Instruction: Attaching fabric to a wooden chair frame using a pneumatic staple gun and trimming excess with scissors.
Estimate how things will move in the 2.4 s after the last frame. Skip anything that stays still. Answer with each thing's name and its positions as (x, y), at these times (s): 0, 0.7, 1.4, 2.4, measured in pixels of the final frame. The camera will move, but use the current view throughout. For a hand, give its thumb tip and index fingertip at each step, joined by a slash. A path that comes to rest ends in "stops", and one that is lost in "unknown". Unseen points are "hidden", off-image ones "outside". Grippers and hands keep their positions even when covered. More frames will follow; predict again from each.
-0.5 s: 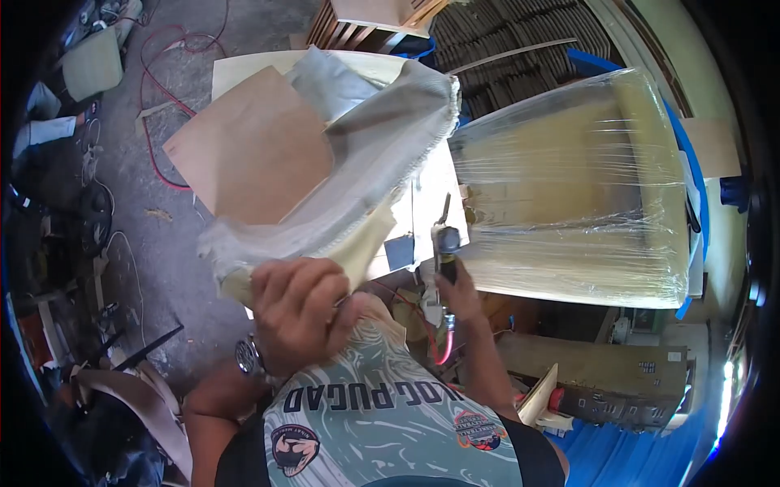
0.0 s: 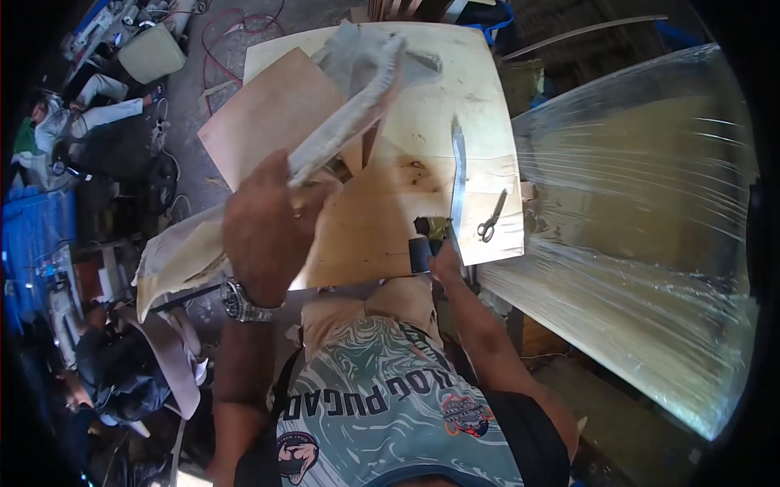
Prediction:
wooden chair frame with gray fabric: (299, 152) (274, 176) (245, 183) (314, 171)
pneumatic staple gun: (434, 231) (406, 217) (406, 217) hidden
left hand: (310, 187)/(282, 152) (277, 228)/(265, 215) (302, 210)/(299, 191) (307, 250)/(313, 233)
right hand: (426, 257)/(443, 244) (379, 227)/(376, 156) (342, 183)/(329, 177) (430, 230)/(449, 226)

